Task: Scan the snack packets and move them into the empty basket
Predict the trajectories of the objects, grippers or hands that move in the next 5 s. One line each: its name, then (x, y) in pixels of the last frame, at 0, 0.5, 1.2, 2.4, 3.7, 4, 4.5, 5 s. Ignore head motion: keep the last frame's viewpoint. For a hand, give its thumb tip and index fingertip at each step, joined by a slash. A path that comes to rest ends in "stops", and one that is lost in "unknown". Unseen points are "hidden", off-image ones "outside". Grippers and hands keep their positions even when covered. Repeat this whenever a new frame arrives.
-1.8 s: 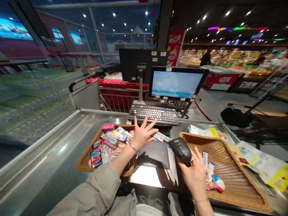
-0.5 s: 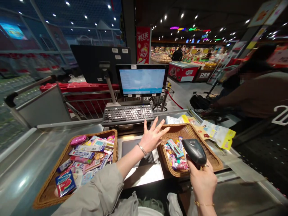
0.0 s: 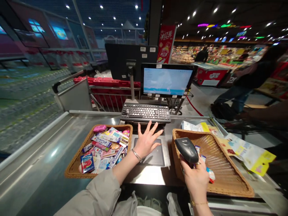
black handheld barcode scanner: (186, 150) (162, 144) (146, 142) (127, 147) (120, 150) stops
blue and red snack packet: (87, 163) (87, 163) (87, 163) (87, 163) (92, 160) (93, 158) (96, 160) (97, 162)
left hand: (160, 144)/(163, 131) (138, 146)/(139, 134) (119, 151)/(118, 139) (87, 164)/(86, 151) (91, 163)/(95, 153) (90, 161)/(94, 154) (94, 163)/(95, 159) (97, 165)/(94, 164)
right hand: (183, 157)/(187, 152) (160, 152)/(164, 146) (145, 151)/(148, 145) (128, 155)/(130, 149) (122, 158)/(122, 151) stops

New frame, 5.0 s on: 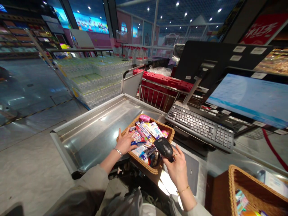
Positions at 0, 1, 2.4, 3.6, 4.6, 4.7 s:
black handheld barcode scanner: (164, 148) (172, 149) (175, 151) (218, 170) outside outside
blue and red snack packet: (138, 143) (150, 135) (161, 135) (199, 150) (257, 198) (260, 202)
left hand: (137, 146)/(135, 143) (146, 137)/(146, 134) (153, 135)/(156, 133) (190, 148)/(194, 145) (241, 186)/(253, 188) (244, 189)/(256, 191)
right hand: (164, 156)/(165, 150) (172, 158)/(173, 152) (176, 160)/(176, 155) (215, 183)/(219, 175) outside outside

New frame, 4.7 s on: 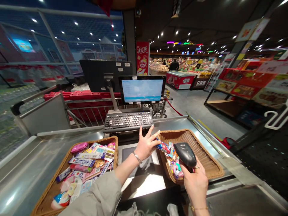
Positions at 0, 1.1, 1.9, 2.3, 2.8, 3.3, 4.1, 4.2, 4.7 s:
black handheld barcode scanner: (185, 154) (165, 149) (130, 158) (122, 164) (122, 166) (122, 166) (123, 164) (123, 164) (127, 161)
blue and red snack packet: (163, 148) hidden (180, 166) stops
left hand: (158, 146)/(161, 143) (142, 150)/(144, 139) (100, 170)/(101, 158) (101, 180)/(98, 169) (102, 182)/(100, 180) (88, 183)/(91, 186) (89, 168)/(91, 170) (88, 167)/(88, 164) (95, 170)/(99, 162)
right hand: (181, 161)/(186, 157) (161, 158)/(164, 152) (129, 167)/(132, 162) (122, 173)/(124, 168) (122, 176)/(124, 169) (122, 176)/(124, 169) (124, 173)/(125, 167) (125, 173)/(126, 167) (128, 171)/(129, 165)

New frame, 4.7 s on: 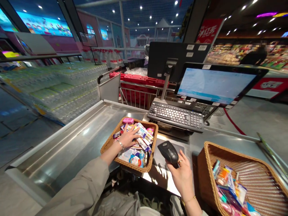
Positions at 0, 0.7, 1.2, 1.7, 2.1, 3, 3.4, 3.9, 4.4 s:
black handheld barcode scanner: (168, 152) (172, 153) (173, 152) (172, 152) (172, 152) (178, 153) (191, 156) (211, 162) (235, 172)
white and purple candy stick pack: hidden (143, 141) (154, 134) (158, 133) (158, 132) (163, 133) (173, 135) (186, 137) (199, 142)
left hand: (137, 143)/(141, 138) (140, 140)/(140, 139) (149, 136)/(147, 135) (152, 134)/(150, 134) (152, 134)/(151, 134) (157, 135)/(156, 135) (167, 136)/(165, 135) (178, 138)/(177, 136) (192, 141)/(190, 139)
right hand: (169, 162)/(169, 156) (173, 162)/(174, 156) (175, 163)/(176, 156) (174, 163)/(173, 156) (174, 162)/(173, 156) (181, 164)/(180, 156) (192, 167)/(192, 160) (208, 172)/(212, 166) (231, 181)/(237, 174)

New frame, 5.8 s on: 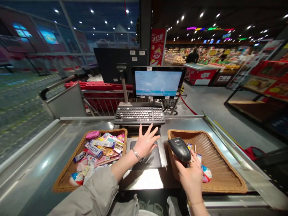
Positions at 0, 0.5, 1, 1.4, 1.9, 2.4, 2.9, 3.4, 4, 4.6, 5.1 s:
black handheld barcode scanner: (179, 149) (154, 145) (136, 146) (128, 147) (124, 146) (124, 144) (126, 142) (129, 142) (134, 145) (140, 148) (143, 148)
white and purple candy stick pack: (103, 143) (103, 143) hidden hidden hidden hidden (108, 141) (113, 137) (123, 136) (132, 135) (135, 134)
left hand: (157, 146)/(161, 137) (134, 150)/(136, 140) (111, 153)/(113, 144) (99, 150)/(102, 143) (96, 148)/(100, 141) (99, 145)/(104, 140) (101, 143)/(103, 140) (103, 139)/(106, 136) (114, 140)/(116, 138) (123, 140)/(125, 137) (126, 139)/(128, 136)
right hand: (177, 158)/(180, 152) (153, 154)/(155, 148) (137, 155)/(138, 149) (130, 155)/(129, 150) (126, 153)/(126, 147) (126, 151)/(126, 145) (128, 150)/(127, 144) (131, 150)/(130, 144) (137, 153)/(136, 149) (144, 157)/(142, 152) (147, 157)/(145, 149)

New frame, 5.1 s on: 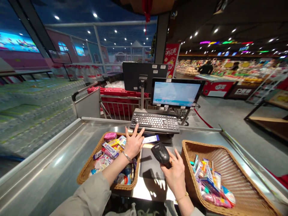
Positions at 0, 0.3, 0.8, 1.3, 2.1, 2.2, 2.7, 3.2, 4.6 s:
black handheld barcode scanner: (161, 154) (163, 155) (171, 155) (189, 157) (220, 171) (227, 175) (238, 180) (206, 162) (149, 149)
white and purple candy stick pack: (151, 139) (153, 139) (158, 140) (168, 141) (185, 151) (186, 153) (195, 172) (195, 172) hidden
left hand: (144, 142)/(145, 140) (146, 142)/(147, 139) (152, 142)/(153, 139) (162, 143)/(163, 140) (179, 147)/(180, 146) (182, 148)/(183, 147) (193, 150)/(203, 145) (171, 149)/(175, 140) (124, 150)/(126, 140)
right hand: (164, 163)/(162, 155) (166, 164)/(164, 156) (173, 165)/(172, 159) (187, 167)/(190, 161) (217, 179)/(220, 176) (223, 182)/(226, 180) (232, 187)/(236, 188) (202, 169)/(206, 166) (149, 158)/(150, 155)

